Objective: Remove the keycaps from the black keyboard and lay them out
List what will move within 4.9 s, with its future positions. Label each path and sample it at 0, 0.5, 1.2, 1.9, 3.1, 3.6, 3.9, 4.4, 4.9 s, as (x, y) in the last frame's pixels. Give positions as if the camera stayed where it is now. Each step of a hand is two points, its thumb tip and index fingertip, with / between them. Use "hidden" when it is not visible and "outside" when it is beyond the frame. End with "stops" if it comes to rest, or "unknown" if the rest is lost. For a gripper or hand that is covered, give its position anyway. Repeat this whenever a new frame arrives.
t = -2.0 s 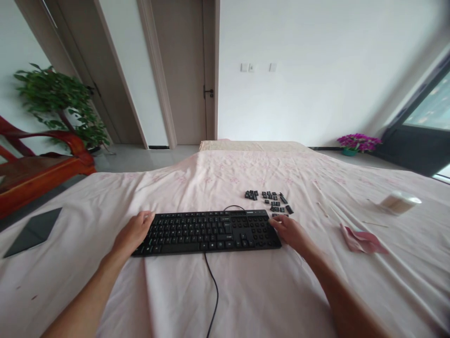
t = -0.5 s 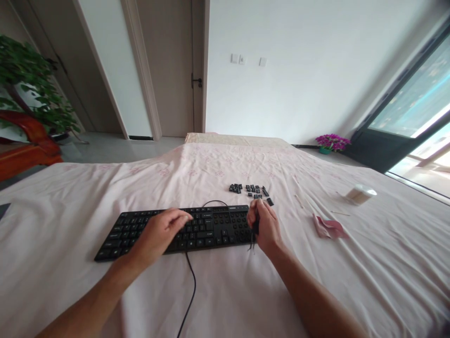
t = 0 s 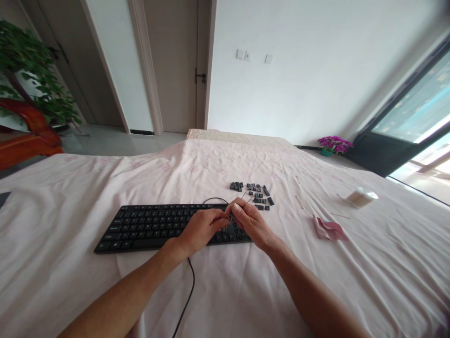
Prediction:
black keyboard: (181, 226) (181, 226) (193, 232) (214, 232) (208, 233) stops
wire keycap puller: (236, 209) (261, 208) (267, 222) hidden (155, 193) (144, 195) (148, 198) (156, 197) (154, 201)
left hand: (229, 219)/(230, 225) (173, 198)/(178, 195) (147, 210)/(154, 206) (153, 204)/(160, 201) (147, 207)/(156, 206) (148, 209)/(154, 210) (148, 209)/(155, 209) (148, 212)/(157, 209) (153, 212)/(158, 213)
right hand: (233, 204)/(228, 214) (261, 196)/(255, 208) (266, 221)/(265, 228) (273, 206)/(268, 210) (147, 195)/(142, 204) (137, 200)/(139, 210) (140, 201)/(141, 209) (150, 197)/(149, 205) (147, 200)/(146, 209)

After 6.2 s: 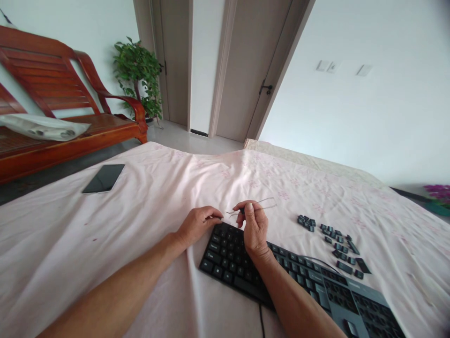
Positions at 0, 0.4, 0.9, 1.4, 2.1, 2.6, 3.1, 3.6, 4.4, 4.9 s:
wire keycap puller: (246, 208) (254, 206) (257, 205) (245, 210) (243, 212) (245, 214) (236, 217) (235, 220) (239, 219) (240, 222)
black keycap: (213, 218) (220, 206) (231, 205) stops
left hand: (221, 220)/(223, 218) (228, 208)/(229, 205) (233, 209)/(236, 203) (225, 208)/(230, 202) (230, 206)/(233, 207) (230, 204)/(232, 207) (232, 227)/(229, 227) (231, 228)/(231, 230) (229, 232)/(231, 230) (235, 224)/(231, 225)
right hand: (250, 203)/(239, 208) (260, 200)/(249, 204) (262, 200)/(251, 203) (249, 203)/(238, 209) (244, 205)/(233, 212) (246, 207)/(236, 218) (232, 217)/(226, 226) (231, 219)/(228, 229) (236, 216)/(231, 226) (240, 217)/(232, 223)

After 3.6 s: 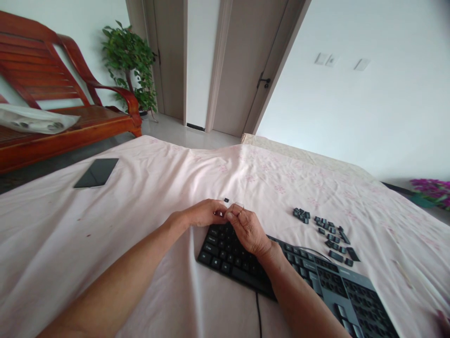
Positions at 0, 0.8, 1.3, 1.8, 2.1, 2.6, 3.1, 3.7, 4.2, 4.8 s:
wire keycap puller: (233, 213) (236, 212) (238, 215) (245, 208) (245, 207) (250, 205) (261, 201) (246, 208) (242, 202) (247, 199)
black keycap: hidden hidden hidden (233, 214) (231, 214) (232, 211) (227, 209) (232, 202) stops
left hand: (228, 221)/(228, 223) (226, 225)/(228, 223) (232, 217)/(228, 218) (232, 215)/(233, 216) (232, 214)/(233, 216) (236, 213)/(238, 212) (233, 206)/(234, 203) (232, 204)/(235, 187) (217, 200)/(222, 199) (219, 200)/(223, 200)
right hand: (228, 212)/(225, 222) (234, 209)/(228, 219) (238, 210)/(230, 216) (246, 203)/(235, 208) (249, 200)/(238, 205) (258, 196)/(249, 203) (262, 194)/(255, 197) (235, 202)/(234, 199) (234, 200)/(236, 200) (238, 198)/(240, 196)

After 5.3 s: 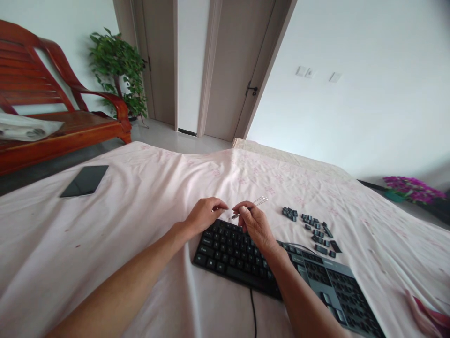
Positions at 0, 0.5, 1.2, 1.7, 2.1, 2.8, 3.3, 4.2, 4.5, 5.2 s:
wire keycap puller: (245, 209) (239, 215) (236, 218) (237, 221) (240, 205) hidden hidden (247, 216) (243, 216) (243, 225)
left hand: (224, 209)/(229, 210) (225, 222)/(231, 220) (233, 226)/(228, 224) (232, 219)/(233, 219) (231, 215)/(232, 200) (210, 202)/(214, 194) (211, 204)/(215, 197) (232, 220)/(236, 219) (234, 225)/(233, 223) (240, 227)/(234, 228)
right hand: (240, 205)/(235, 212) (236, 209)/(230, 219) (232, 215)/(227, 224) (236, 217)/(227, 217) (239, 208)/(232, 205) (232, 206)/(231, 207) (230, 204)/(232, 209) (240, 215)/(229, 213) (234, 219)/(224, 217) (238, 221)/(233, 227)

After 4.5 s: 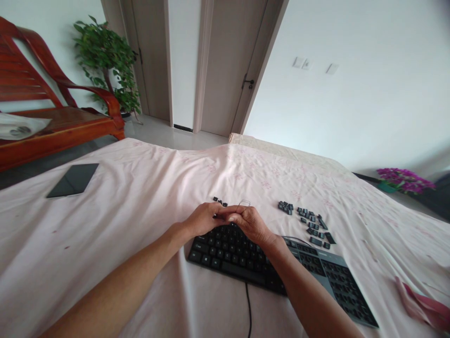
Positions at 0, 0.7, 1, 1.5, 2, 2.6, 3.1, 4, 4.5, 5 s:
wire keycap puller: (238, 211) (237, 221) (241, 222) (238, 212) hidden hidden (251, 213) (237, 218) (240, 219) (243, 213)
black keycap: hidden hidden hidden (226, 210) (233, 204) stops
left hand: (229, 220)/(228, 219) (235, 222)/(229, 224) (234, 217)/(234, 218) (227, 213)/(229, 198) (224, 211)/(228, 200) (224, 211)/(229, 206) (230, 214)/(236, 216) (234, 223)/(232, 225) (237, 226)/(232, 226) (236, 226)/(233, 227)
right hand: (228, 215)/(218, 212) (232, 216)/(228, 223) (238, 217)/(228, 219) (233, 209)/(227, 206) (236, 204)/(235, 204) (235, 204)/(235, 205) (248, 202)/(237, 202) (229, 218)/(228, 223) (234, 218)/(232, 226) (234, 215)/(233, 225)

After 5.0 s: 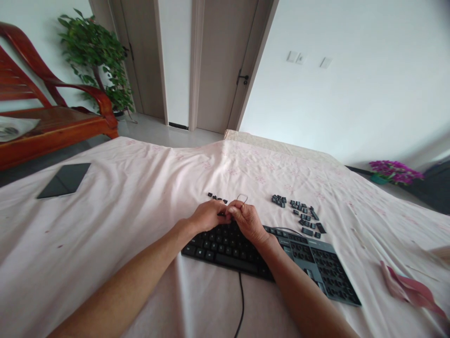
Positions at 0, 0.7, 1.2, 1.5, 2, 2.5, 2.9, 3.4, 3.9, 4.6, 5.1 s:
wire keycap puller: (236, 207) (237, 215) (236, 216) (237, 207) (242, 204) (248, 202) (252, 200) (252, 209) (247, 209) (243, 213) (241, 211)
left hand: (229, 220)/(227, 221) (232, 218)/(226, 220) (233, 214)/(231, 217) (225, 211)/(229, 197) (221, 203)/(224, 190) (216, 197)/(219, 194) (223, 201)/(227, 202) (235, 212)/(241, 212) (235, 219)/(237, 222) stops
right hand: (227, 209)/(226, 218) (230, 211)/(228, 221) (235, 212)/(226, 217) (236, 207)/(227, 201) (233, 202)/(230, 203) (232, 201)/(231, 202) (249, 190)/(239, 196) (249, 205)/(244, 212) (242, 209)/(239, 218) (238, 212)/(236, 220) (237, 213)/(234, 222)

